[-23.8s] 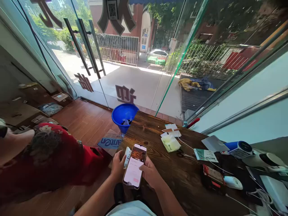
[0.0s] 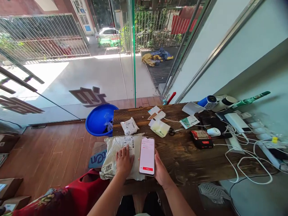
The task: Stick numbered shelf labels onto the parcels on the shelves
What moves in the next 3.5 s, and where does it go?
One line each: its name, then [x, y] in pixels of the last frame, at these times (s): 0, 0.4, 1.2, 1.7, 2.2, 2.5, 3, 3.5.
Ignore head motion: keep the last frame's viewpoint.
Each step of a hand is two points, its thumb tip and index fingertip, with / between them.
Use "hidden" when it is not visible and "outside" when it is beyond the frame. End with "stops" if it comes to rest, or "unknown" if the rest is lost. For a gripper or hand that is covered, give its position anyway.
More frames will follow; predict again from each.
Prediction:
smartphone: [147, 156] [147, 156] [145, 157] [146, 158] [147, 158] [150, 159] [160, 166] [157, 167]
right hand: [156, 153]/[151, 145] [155, 154]/[152, 146] [146, 169]/[150, 147] [146, 170]/[151, 148] [148, 170]/[151, 147] [150, 170]/[152, 148] [162, 159]/[161, 160] [129, 128]/[135, 124]

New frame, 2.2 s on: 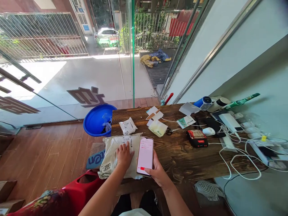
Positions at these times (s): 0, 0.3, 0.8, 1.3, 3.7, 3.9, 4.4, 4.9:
smartphone: [145, 156] [148, 157] [157, 165] [154, 165] stops
small white parcel labelled 4019: [128, 126] [128, 126] [128, 126] [127, 127] hidden [140, 147] [138, 147] [130, 154]
left hand: [131, 151]/[127, 142] [131, 150]/[127, 142] [131, 152]/[128, 143] [132, 156]/[128, 147] [133, 156]/[129, 146] [132, 158]/[130, 146] [128, 149]/[129, 144] [125, 153]/[129, 145]
right hand: [146, 168]/[149, 146] [148, 168]/[150, 147] [159, 158]/[159, 159] [128, 128]/[133, 124] unknown

